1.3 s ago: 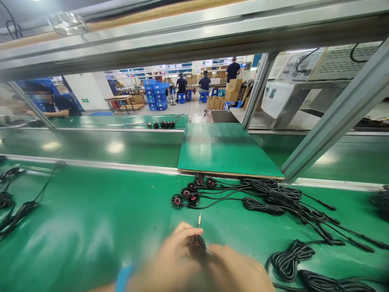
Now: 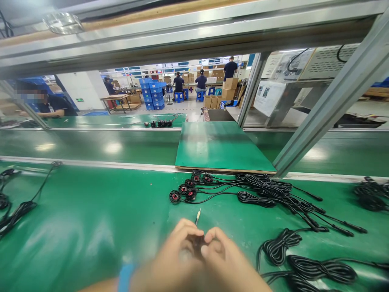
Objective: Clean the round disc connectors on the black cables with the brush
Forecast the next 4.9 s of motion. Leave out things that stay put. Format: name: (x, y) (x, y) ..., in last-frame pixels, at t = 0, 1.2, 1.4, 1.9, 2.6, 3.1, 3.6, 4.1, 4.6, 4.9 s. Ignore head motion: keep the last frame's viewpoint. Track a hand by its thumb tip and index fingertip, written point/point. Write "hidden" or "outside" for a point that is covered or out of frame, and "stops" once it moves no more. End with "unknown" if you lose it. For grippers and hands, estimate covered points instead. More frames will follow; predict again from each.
black cable with round disc connector: (198, 243) (194, 236) (194, 238) (199, 244) (199, 248) (198, 249) (196, 247) stops
left hand: (207, 266)/(206, 240) (197, 249)/(200, 226) (201, 255)/(202, 230) (196, 246)/(202, 231) (198, 253)/(209, 240) (197, 255)/(209, 252) (194, 250)/(206, 249) (193, 251)/(205, 250) (196, 245)/(202, 251) (196, 252)/(203, 245)
right hand: (202, 247)/(207, 245) (219, 247)/(219, 256) (221, 252)/(220, 262) (212, 254)/(215, 268) (209, 260)/(213, 275) (203, 261)/(211, 274) (206, 261)/(213, 277) (206, 262)/(212, 279) (206, 262)/(208, 272) (208, 262)/(204, 259)

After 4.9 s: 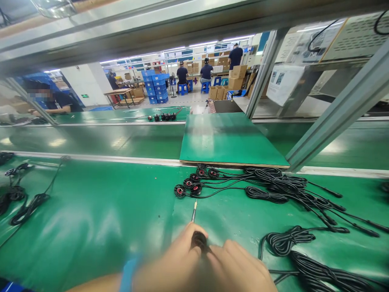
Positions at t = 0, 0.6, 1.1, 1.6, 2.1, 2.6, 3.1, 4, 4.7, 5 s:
black cable with round disc connector: (199, 241) (201, 243) (200, 243) (196, 242) (195, 241) (195, 240) (196, 242) (202, 247) (206, 244) (200, 233)
left hand: (202, 247)/(209, 241) (204, 251)/(212, 240) (210, 258)/(212, 243) (207, 247)/(205, 241) (207, 249)/(204, 241) (207, 249)/(203, 242) (206, 248)/(205, 243) (212, 264)/(214, 250) (212, 258)/(219, 239) (202, 230)/(205, 219)
right hand: (215, 257)/(211, 254) (214, 260)/(215, 269) (212, 256)/(210, 259) (208, 253)/(206, 253) (211, 255)/(205, 248) (210, 253)/(204, 247) (205, 257)/(201, 259) (213, 256)/(209, 255) (213, 246)/(212, 250) (214, 234)/(212, 259)

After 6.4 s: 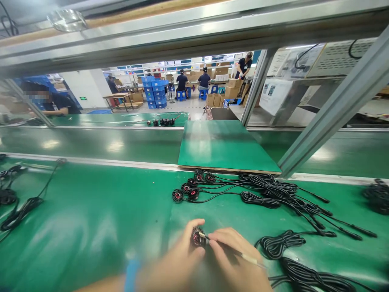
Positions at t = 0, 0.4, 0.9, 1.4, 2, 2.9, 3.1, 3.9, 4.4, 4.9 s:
thin black brush with pale tip: (231, 249) (222, 247) (214, 245) (225, 251) (235, 245) (221, 249) (218, 233) (224, 252) (222, 247) (224, 248)
black cable with round disc connector: (198, 238) (197, 240) (200, 244) (199, 245) (200, 252) (199, 248) (201, 254) (199, 247) stops
left hand: (206, 249)/(204, 222) (206, 253)/(206, 233) (216, 270)/(211, 252) (218, 263)/(211, 246) (218, 274)/(211, 254) (211, 280)/(212, 256) (215, 278)/(212, 259) (213, 277)/(208, 255) (212, 282)/(208, 255) (211, 280)/(209, 254)
right hand: (215, 244)/(210, 240) (211, 246)/(205, 244) (208, 242)/(204, 253) (209, 250)/(203, 249) (217, 241)/(212, 249) (206, 254)/(201, 263) (203, 239)/(204, 247) (207, 253)/(204, 259) stops

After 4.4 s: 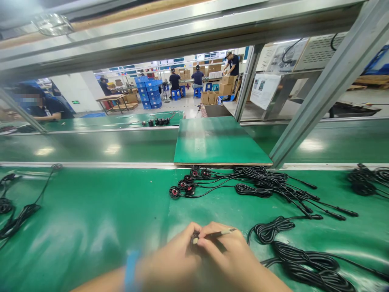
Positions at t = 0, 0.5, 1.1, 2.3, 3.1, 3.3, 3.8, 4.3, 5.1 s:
thin black brush with pale tip: (215, 235) (217, 236) (212, 228) (218, 236) (216, 241) (215, 238) (208, 218) (223, 226) (222, 235)
black cable with round disc connector: (195, 239) (195, 239) (196, 240) (194, 239) (194, 237) (194, 237) (196, 244) (195, 237) (195, 230)
left hand: (208, 268)/(204, 245) (207, 267)/(205, 244) (208, 262)/(210, 244) (211, 260)/(204, 240) (207, 265)/(201, 243) (204, 262)/(204, 243) (207, 262)/(210, 239) (204, 255)/(202, 236) (206, 248)/(201, 221)
right hand: (202, 238)/(200, 245) (203, 240)/(202, 247) (201, 233)/(201, 241) (203, 238)/(200, 245) (203, 241)/(199, 247) (201, 242)/(199, 249) (196, 226)/(199, 236) (209, 227)/(206, 232) (210, 231)/(204, 232)

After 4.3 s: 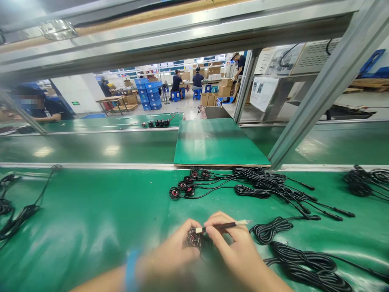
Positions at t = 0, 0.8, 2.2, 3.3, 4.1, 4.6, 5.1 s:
thin black brush with pale tip: (222, 226) (222, 236) (221, 234) (218, 245) (214, 215) (216, 229) (213, 228)
black cable with round disc connector: (195, 237) (195, 230) (194, 235) (192, 228) (192, 230) stops
left hand: (204, 255)/(202, 236) (206, 248)/(201, 221) (198, 241)/(199, 228) (197, 233)/(198, 222) (197, 239)/(199, 227) (202, 238)/(200, 229) (203, 239)/(200, 232)
right hand: (209, 227)/(206, 232) (210, 232)/(204, 232) (203, 226)/(205, 241) (203, 234)/(198, 236) (200, 219)/(199, 225) (203, 232)/(199, 235) (202, 231)/(198, 236)

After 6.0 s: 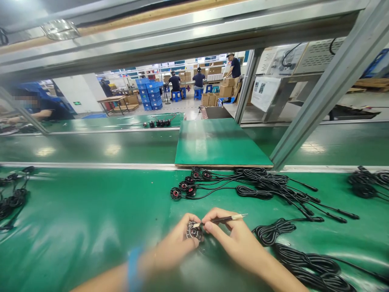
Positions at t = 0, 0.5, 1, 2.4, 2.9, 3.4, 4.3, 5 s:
thin black brush with pale tip: (220, 221) (211, 228) (220, 221) (189, 230) hidden hidden hidden hidden
black cable with round disc connector: (176, 193) (176, 193) (176, 193) (173, 196) (182, 214) (194, 224) (193, 231) (190, 227)
left hand: (202, 243)/(201, 229) (203, 241)/(202, 232) (202, 244)/(201, 230) (177, 202)/(176, 190) (198, 234)/(193, 206) (197, 239)/(197, 213) (189, 221)/(199, 218) (186, 218)/(194, 219)
right hand: (205, 221)/(204, 228) (200, 228)/(198, 236) (205, 222)/(203, 228) (259, 196)/(249, 189) unknown

